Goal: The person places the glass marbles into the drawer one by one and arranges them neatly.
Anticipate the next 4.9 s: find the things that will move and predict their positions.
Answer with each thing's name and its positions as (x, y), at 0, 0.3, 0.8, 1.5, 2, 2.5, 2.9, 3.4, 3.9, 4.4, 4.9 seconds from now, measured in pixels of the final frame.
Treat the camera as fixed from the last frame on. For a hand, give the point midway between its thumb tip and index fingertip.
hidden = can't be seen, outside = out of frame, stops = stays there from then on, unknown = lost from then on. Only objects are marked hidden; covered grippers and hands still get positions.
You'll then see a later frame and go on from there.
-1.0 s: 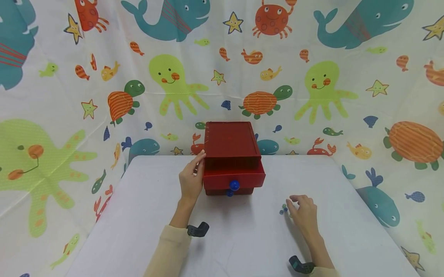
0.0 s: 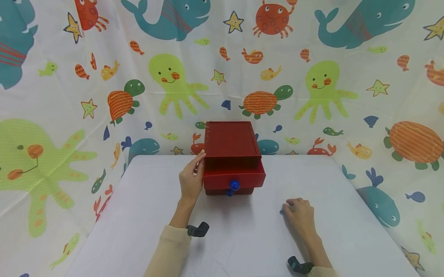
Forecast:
green glass marble: (284, 206) (284, 206) (284, 205) (284, 202) (284, 197) (282, 191) (282, 188) (280, 184) (278, 178) (270, 171) (263, 167)
right hand: (283, 205) (282, 206) (282, 207) (283, 204) (282, 199) (279, 193) (279, 191) (277, 186) (275, 180) (267, 173) (259, 170)

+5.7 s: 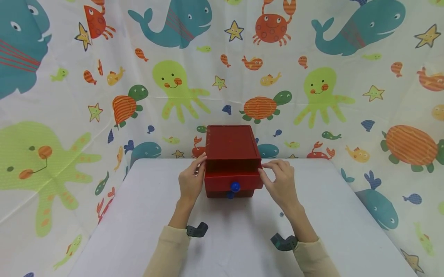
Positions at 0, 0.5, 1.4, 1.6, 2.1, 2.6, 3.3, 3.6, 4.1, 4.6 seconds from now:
right hand: (257, 169) (259, 169) (267, 174) (268, 175) (270, 178) (273, 182) (275, 186) (275, 188) (276, 192) (278, 196)

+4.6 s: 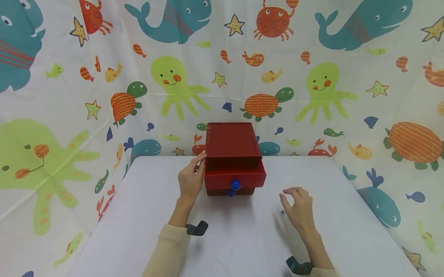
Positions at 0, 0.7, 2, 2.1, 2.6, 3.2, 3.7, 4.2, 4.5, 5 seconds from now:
teal glass marble: (282, 212) (282, 212) (282, 212) (282, 212) (281, 211) (281, 210) (281, 210) (282, 206) (283, 203) (283, 199)
right hand: (279, 195) (282, 202) (281, 210) (281, 211) (281, 212) (280, 213) (280, 213) (280, 209) (281, 206) (281, 202)

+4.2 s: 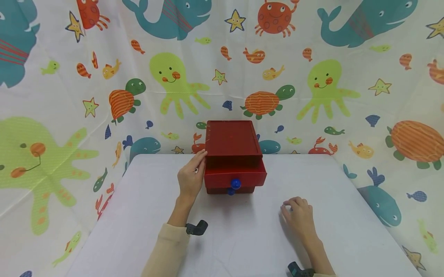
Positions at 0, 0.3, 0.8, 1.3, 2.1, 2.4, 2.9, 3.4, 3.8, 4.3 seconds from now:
teal glass marble: (283, 205) (284, 203) (284, 199) (283, 197) (283, 190) (282, 188) (280, 184) (277, 179) (272, 171) (265, 168)
right hand: (281, 208) (281, 205) (281, 201) (281, 198) (280, 192) (279, 190) (277, 186) (274, 181) (269, 174) (262, 170)

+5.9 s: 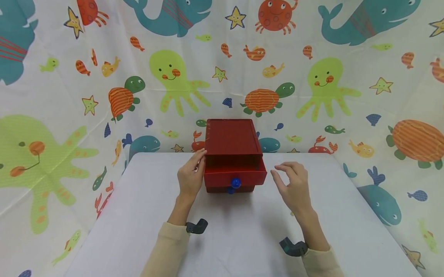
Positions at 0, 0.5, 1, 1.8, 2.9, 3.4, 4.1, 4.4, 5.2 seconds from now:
right hand: (270, 171) (278, 175) (287, 176) (289, 182) (294, 191) (295, 196) (296, 200) (295, 202) (293, 205)

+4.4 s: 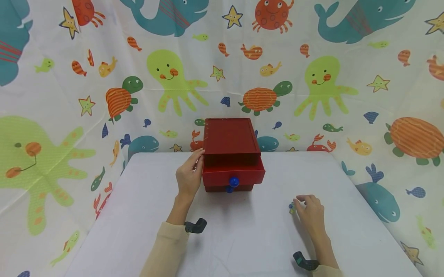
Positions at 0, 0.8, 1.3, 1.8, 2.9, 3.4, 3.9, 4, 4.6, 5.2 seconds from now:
pale glass marble: (293, 203) (293, 203) (292, 202) (292, 202) (292, 195) (291, 191) (289, 186) (288, 185) (283, 177) (271, 166)
right hand: (294, 201) (292, 203) (290, 204) (290, 204) (290, 197) (289, 193) (286, 188) (286, 187) (280, 179) (267, 168)

